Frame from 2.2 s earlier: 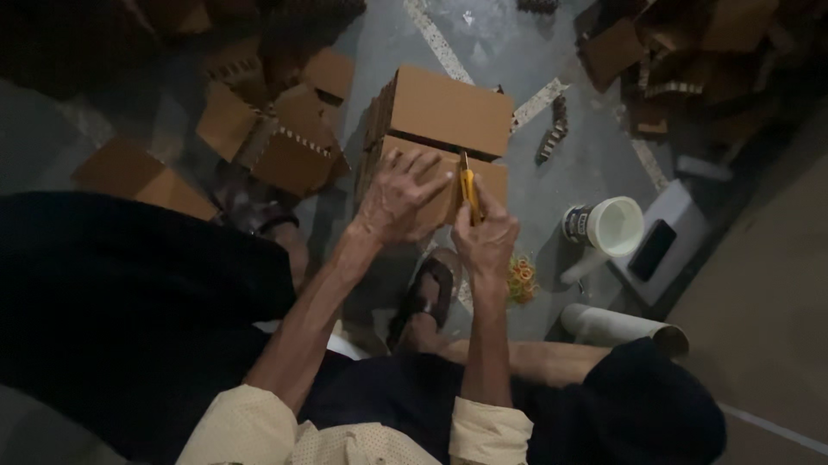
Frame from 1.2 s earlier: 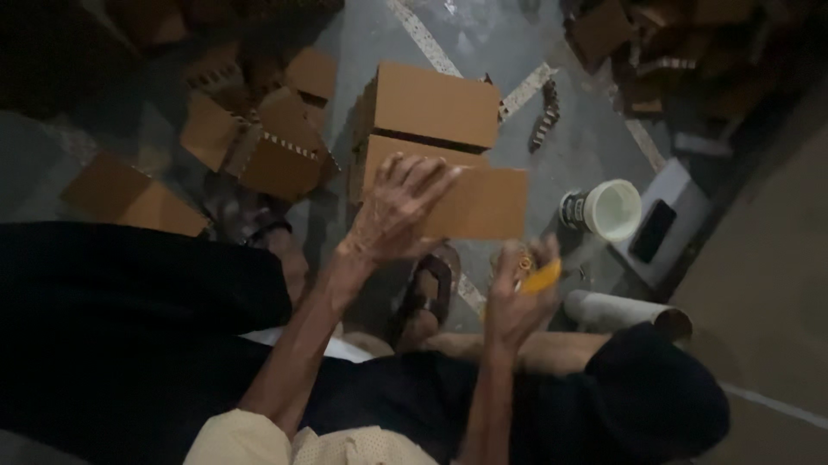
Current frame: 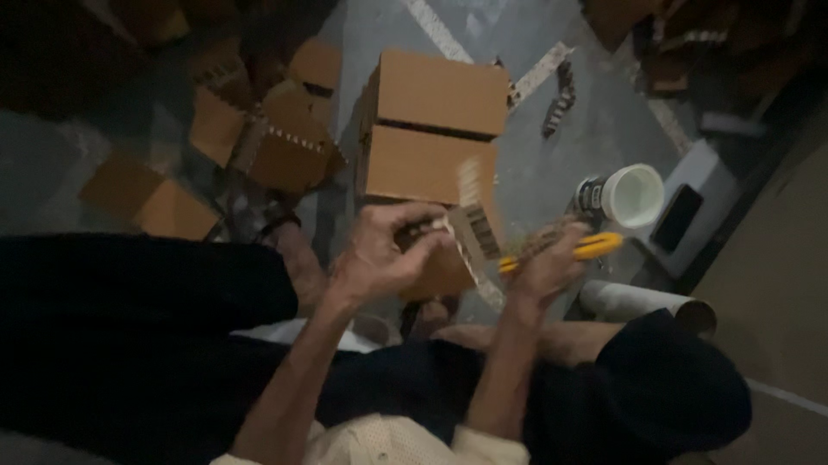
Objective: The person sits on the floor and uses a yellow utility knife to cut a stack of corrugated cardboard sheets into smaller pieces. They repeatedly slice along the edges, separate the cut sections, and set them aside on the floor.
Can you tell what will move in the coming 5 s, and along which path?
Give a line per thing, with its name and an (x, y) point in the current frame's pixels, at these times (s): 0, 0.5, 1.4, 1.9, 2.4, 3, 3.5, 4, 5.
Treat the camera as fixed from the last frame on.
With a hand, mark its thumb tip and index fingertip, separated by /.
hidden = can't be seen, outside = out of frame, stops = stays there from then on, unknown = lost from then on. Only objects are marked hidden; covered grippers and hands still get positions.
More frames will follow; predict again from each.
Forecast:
yellow utility knife: (580, 248) (639, 186) (493, 206) (447, 177) (444, 169) (440, 202) (441, 254) (455, 187) (455, 177)
brown honeycomb cardboard sheet: (446, 245) (427, 233) (278, 113) stops
brown honeycomb cardboard sheet: (430, 168) (430, 168) (430, 168) (425, 167) (419, 158) (419, 151) (419, 164) (421, 160) (424, 141)
left hand: (446, 238)/(444, 213) (416, 216)/(415, 183) (400, 200)/(380, 136) (406, 208)/(420, 160) (409, 208)/(420, 160) (406, 203)/(421, 154) (415, 209)/(420, 160) (413, 214)/(438, 171) (410, 208)/(436, 166)
right hand: (564, 225)/(560, 219) (599, 194)/(614, 188) (471, 206)/(485, 201) (447, 189)/(459, 158) (443, 182)/(454, 158) (445, 208)/(446, 196) (440, 266)/(454, 236) (452, 193)/(465, 164) (453, 190)/(463, 159)

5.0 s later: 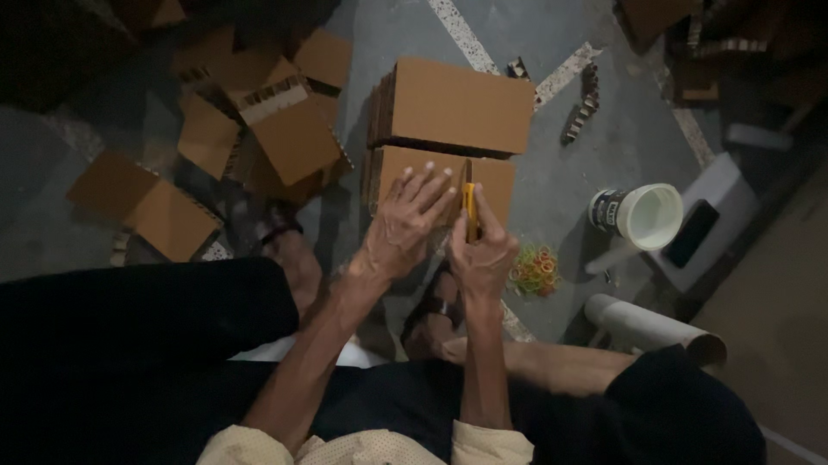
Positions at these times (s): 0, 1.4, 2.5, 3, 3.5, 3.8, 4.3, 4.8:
yellow utility knife: (470, 204) (468, 210) (463, 257) (471, 237) (469, 203) (469, 194) (461, 245) (450, 271)
left hand: (419, 229)/(450, 188) (429, 219)/(449, 181) (435, 219)/(451, 187) (436, 219)/(448, 189) (436, 221)/(450, 188) (427, 222)/(449, 190) (432, 218)/(448, 189) (426, 229)/(445, 177)
right hand: (467, 217)/(480, 185) (468, 224)/(477, 193) (459, 272)/(471, 238) (469, 248)/(486, 217) (467, 212)/(480, 181) (470, 211)/(479, 180) (450, 263)/(464, 231) (442, 285)/(461, 256)

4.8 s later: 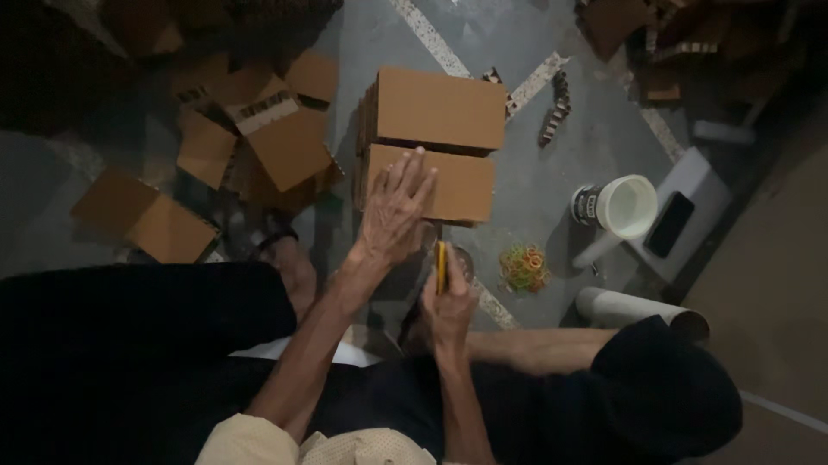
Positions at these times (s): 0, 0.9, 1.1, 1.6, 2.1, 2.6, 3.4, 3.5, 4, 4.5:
yellow utility knife: (441, 262) (457, 335) (510, 277) (490, 283) (545, 267) (465, 245) (514, 249) (511, 250) (507, 226) (483, 224)
brown honeycomb cardboard sheet: (431, 185) (444, 268) (432, 267) (428, 282) (413, 240) (254, 110) stops
brown honeycomb cardboard sheet: hidden (439, 204) (439, 204) (439, 204) (439, 204) (439, 204) (432, 213) (433, 213) (422, 195) (425, 188)
honeycomb cardboard strip: hidden hidden hidden (457, 257) (516, 257) hidden hidden hidden hidden hidden
left hand: (416, 224)/(430, 171) (458, 272)/(454, 250) (459, 263)/(436, 253) (448, 283)/(445, 254) (394, 259)/(391, 218) (376, 209)/(340, 144) (393, 203)/(387, 199) (394, 188)/(389, 183) (395, 189)/(342, 155) (386, 188)/(356, 160)
right hand: (435, 276)/(450, 246) (484, 265)/(461, 254) (497, 258)/(481, 256) (465, 259)/(464, 253) (513, 252)/(515, 265) (453, 250)/(462, 243) (504, 232)/(515, 209) (496, 223)/(504, 209) (477, 215)/(500, 202) (452, 222)/(485, 197)

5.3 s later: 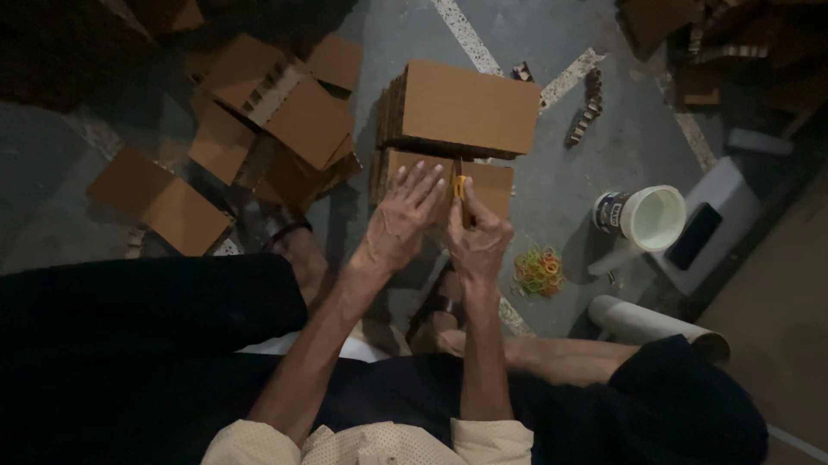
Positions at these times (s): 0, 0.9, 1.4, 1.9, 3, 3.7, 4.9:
yellow utility knife: (459, 191) (460, 189) (458, 206) (444, 267) (468, 200) (470, 189) (461, 241)
right hand: (462, 201)/(471, 176) (459, 201)/(468, 172) (459, 217)/(463, 189) (439, 264)/(450, 240) (467, 208)/(479, 179) (471, 199)/(479, 170) (461, 253)/(468, 226)

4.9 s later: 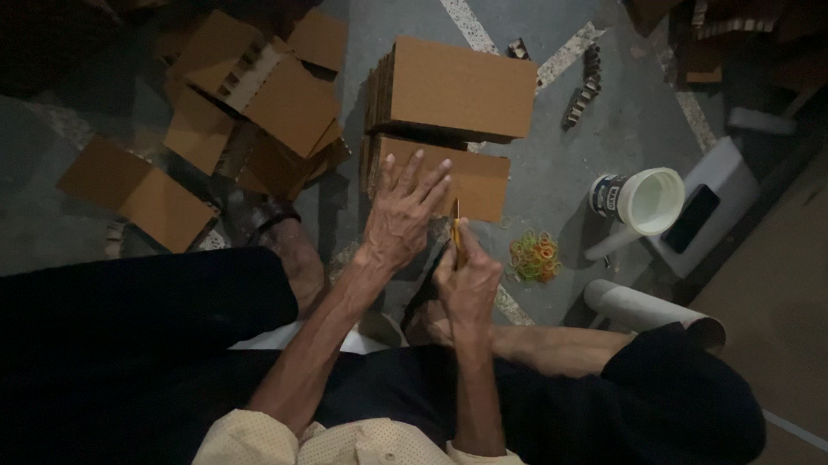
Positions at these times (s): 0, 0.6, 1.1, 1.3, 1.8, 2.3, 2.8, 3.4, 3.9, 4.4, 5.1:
yellow utility knife: (457, 235) (455, 234) (450, 270) (476, 229) (468, 188) (452, 255) (523, 290) (459, 333) (500, 301) (589, 290) (500, 280)
brown honeycomb cardboard sheet: (442, 180) (442, 178) (441, 178) (444, 180) (444, 176) (443, 175) (462, 206) (437, 265) (434, 275) (442, 258) (266, 86)
honeycomb cardboard strip: hidden hidden hidden hidden hidden hidden hidden hidden (468, 271) (574, 275) hidden
left hand: (417, 204)/(446, 177) (422, 207)/(445, 175) (427, 213)/(448, 179) (417, 215)/(448, 181) (421, 214)/(450, 178) (418, 216)/(444, 179) (451, 252)/(459, 185) (456, 269)/(447, 254) (458, 286)/(449, 272) (447, 271)/(449, 244) (295, 166)/(182, 134)
right hand: (457, 247)/(463, 220) (451, 247)/(461, 218) (449, 271)/(462, 244) (471, 236)/(485, 209) (468, 196)/(479, 166) (447, 271)/(455, 249) (523, 255)/(521, 245) (486, 281)/(464, 262) (461, 278)/(480, 263) (620, 272)/(590, 258) (481, 258)/(499, 235)

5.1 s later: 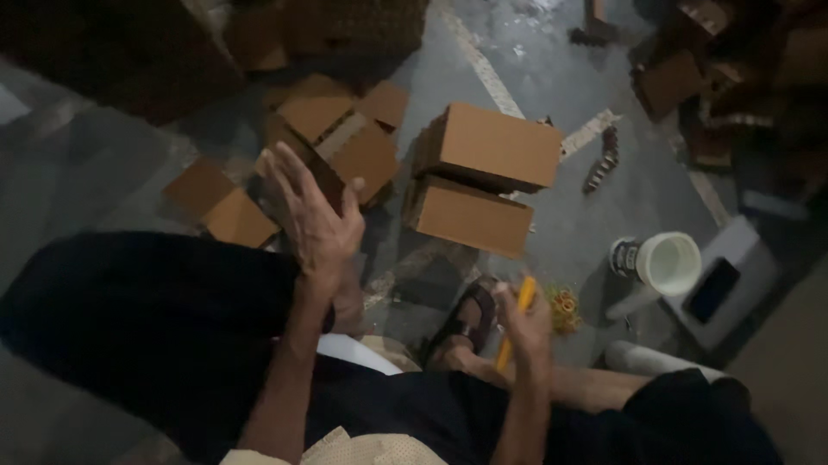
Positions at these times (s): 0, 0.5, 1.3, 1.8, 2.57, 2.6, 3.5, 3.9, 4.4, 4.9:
yellow utility knife: (520, 310) (506, 268) (558, 288) (504, 251) (490, 220) (488, 218) (480, 256) (478, 305) (496, 237) (497, 231)
brown honeycomb cardboard sheet: (501, 145) (501, 145) (523, 211) (479, 215) stops
left hand: (361, 182)/(284, 146) (474, 233)/(482, 190) (483, 243)/(516, 168) (450, 245)/(480, 197) (445, 240)/(473, 201) (445, 240)/(473, 201) (449, 243)/(472, 202) (451, 241)/(474, 199) (457, 244)/(483, 208) (461, 240)/(484, 206)
right hand: (503, 286)/(520, 270) (498, 275)/(515, 256) (560, 279)/(557, 270) (500, 261)/(518, 235) (488, 231)/(500, 203) (488, 232)/(499, 205) (481, 276)/(486, 248) (473, 309)/(489, 282) (491, 242)/(506, 215) (495, 242)/(506, 214)

